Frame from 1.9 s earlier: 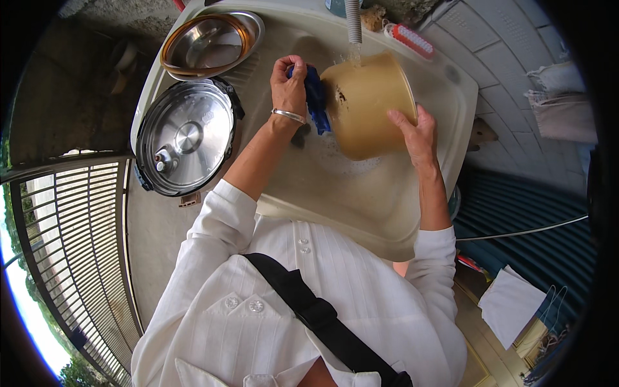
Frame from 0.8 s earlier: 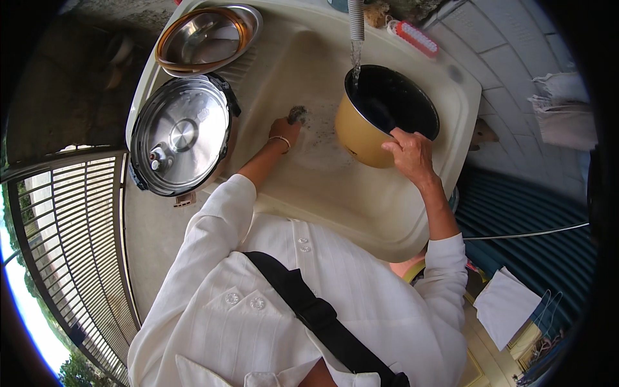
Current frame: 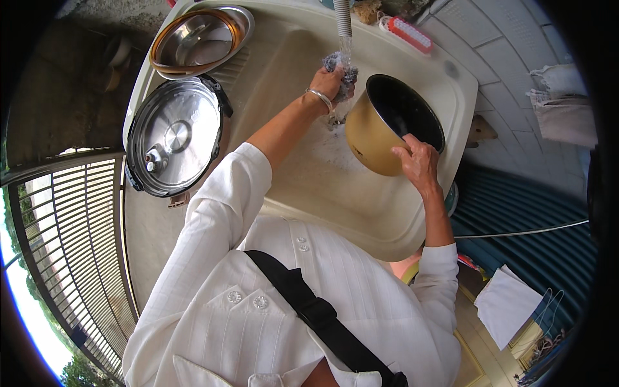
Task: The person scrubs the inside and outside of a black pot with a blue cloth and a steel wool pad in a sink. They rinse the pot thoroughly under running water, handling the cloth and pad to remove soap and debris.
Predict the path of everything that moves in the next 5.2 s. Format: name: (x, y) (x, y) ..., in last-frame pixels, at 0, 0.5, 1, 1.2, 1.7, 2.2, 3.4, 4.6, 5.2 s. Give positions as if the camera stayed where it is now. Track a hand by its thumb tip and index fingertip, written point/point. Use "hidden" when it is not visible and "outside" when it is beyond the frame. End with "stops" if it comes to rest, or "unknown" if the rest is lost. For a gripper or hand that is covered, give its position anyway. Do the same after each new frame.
steel wool pad: (340, 75) (348, 80) (339, 95) (339, 91) (331, 75) (339, 67) (352, 98) (358, 92) (341, 85)
left hand: (343, 67)/(347, 68) (345, 63)/(357, 71) (342, 78)/(349, 83) (342, 77)/(346, 79) (336, 69)/(341, 64) (343, 58)/(343, 52) (310, 70)/(322, 76) (304, 73)/(312, 72) (335, 86)/(334, 74)
right hand: (396, 148)/(404, 147) (397, 145)/(404, 140) (392, 141)/(402, 141) (388, 137)/(397, 138) (385, 153)/(390, 157) (393, 170)/(391, 170) (351, 93)/(359, 84) (353, 86)/(360, 73) (347, 80)/(347, 80)

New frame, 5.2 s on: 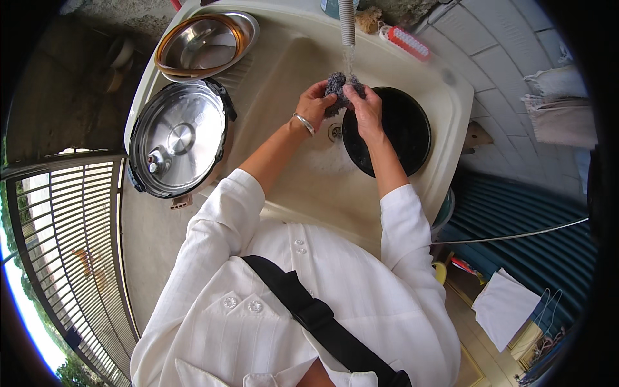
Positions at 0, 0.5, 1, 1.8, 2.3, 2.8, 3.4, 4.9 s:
steel wool pad: (342, 91) (340, 100) (355, 95) (346, 84) (359, 82) (353, 106) (349, 88) (450, 91)
left hand: (335, 92)/(335, 80) (333, 93)/(335, 88) (337, 76)/(342, 81) (338, 85)/(331, 76) (312, 79)/(320, 81) (313, 93)/(318, 93) (341, 108)/(344, 97) (312, 112)/(315, 104)
right hand: (347, 87)/(347, 87) (342, 86)/(342, 90) (369, 83)/(363, 83) (355, 82)/(355, 77) (356, 81)/(353, 79) (356, 103)/(364, 100) (346, 84)/(340, 88) (453, 90)/(451, 88)

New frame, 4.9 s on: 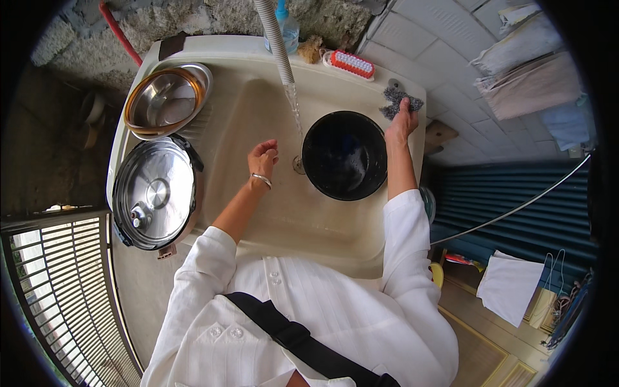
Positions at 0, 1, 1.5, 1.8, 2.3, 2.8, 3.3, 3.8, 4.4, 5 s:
gold pot with black interior: (345, 156) (342, 155) (319, 151) (295, 140) (289, 139) stops
blue cloth: (335, 150) (335, 150) (312, 153) (299, 154) (278, 157) (288, 128) (283, 141) (272, 154) (273, 141) (276, 143)
steel wool pad: (399, 100) (407, 87) stops
left hand: (274, 150)/(275, 142) (312, 166)/(309, 156) (285, 166)/(286, 159) (263, 158)/(265, 148) (257, 157)/(247, 137) (289, 144)/(284, 128) (271, 140)/(267, 122) (259, 162)/(261, 134) (273, 140)/(276, 130) (272, 123)/(274, 124)
right hand: (404, 97)/(402, 96) (360, 119)/(365, 114) (307, 155)/(303, 146) (289, 161)/(285, 149) (288, 161)/(282, 153) (305, 124)/(298, 108) (305, 135)/(304, 120) (271, 168)/(271, 163) (292, 132)/(296, 137) (295, 140)/(294, 135)

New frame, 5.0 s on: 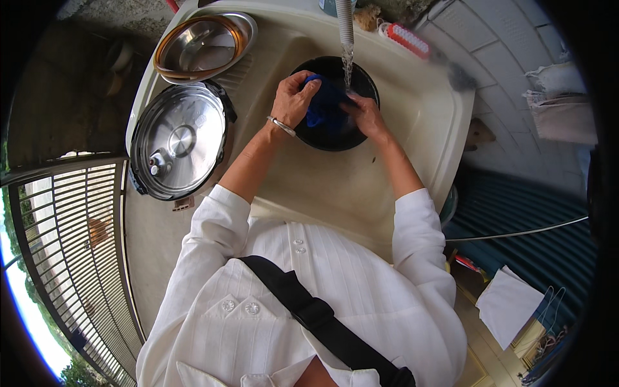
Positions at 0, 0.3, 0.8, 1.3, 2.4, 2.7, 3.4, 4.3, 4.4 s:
blue cloth: (325, 103) (324, 86) (318, 92) (317, 118) (317, 112) (327, 107) (334, 102) (285, 80) (284, 80)
left hand: (320, 83)/(321, 84) (306, 53)/(310, 55) (303, 65)/(297, 58) (303, 119)/(301, 85) (302, 103)/(306, 88) (311, 94)/(317, 99) (322, 83)/(340, 88) (267, 65)/(268, 66) (265, 64)/(266, 64)
right hand: (339, 105)/(338, 100) (340, 90)/(345, 84) (339, 83)/(333, 89) (316, 121)/(310, 119) (327, 124)/(329, 118) (324, 97)/(325, 88) (341, 81)/(338, 83) (311, 147)/(319, 136) (313, 153)/(318, 144)

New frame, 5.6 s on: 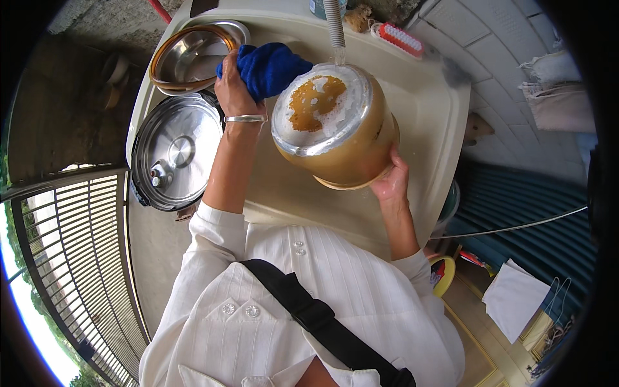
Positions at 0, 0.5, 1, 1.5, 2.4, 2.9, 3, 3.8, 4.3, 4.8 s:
gold pot with black interior: (335, 126) (352, 113) (339, 102) (345, 94) (363, 135) (401, 124) (405, 124) (358, 109) (337, 98) (325, 100)
blue cloth: (269, 70) (258, 81) (259, 84) (277, 89) (264, 89) (283, 99) (285, 113) (277, 174) stops
left hand: (227, 53)/(239, 50) (222, 66)/(230, 62) (220, 68)/(228, 66) (237, 68)/(246, 65) (224, 70)/(230, 70) (273, 78)/(265, 77) (287, 104)/(276, 94) (297, 157)/(295, 144) (314, 129)/(297, 108) (288, 125)/(267, 92)
right hand: (395, 143)/(382, 133) (393, 119)/(387, 112) (350, 153)/(353, 158) (345, 147)/(343, 150) (406, 150)/(399, 140) (435, 153)/(434, 140) (434, 152)/(435, 140) (352, 155)/(364, 154) (336, 152)/(339, 154) (321, 118)/(324, 101)

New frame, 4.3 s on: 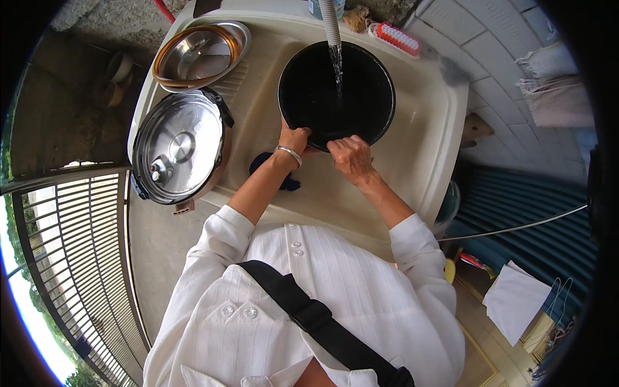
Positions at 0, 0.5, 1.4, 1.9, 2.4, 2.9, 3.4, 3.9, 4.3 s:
gold pot with black interior: (337, 97) (324, 98) (331, 99) (333, 104) (328, 119) (347, 115) (345, 98) (370, 93) (360, 115)
left hand: (313, 126)/(297, 106) (288, 122)/(268, 89) (293, 107)/(282, 77) (355, 71)/(357, 62) (332, 68)/(331, 78) (301, 67)/(317, 75) (290, 90)/(310, 85) (316, 99)/(333, 110) (304, 113)/(320, 114)
right hand: (335, 149)/(337, 151) (321, 118)/(324, 101) (300, 146)/(301, 130) (334, 119)/(332, 114) (352, 144)/(352, 139) (388, 121)/(378, 113) (393, 96)/(382, 87) (424, 112)/(409, 100) (397, 141)/(387, 134)

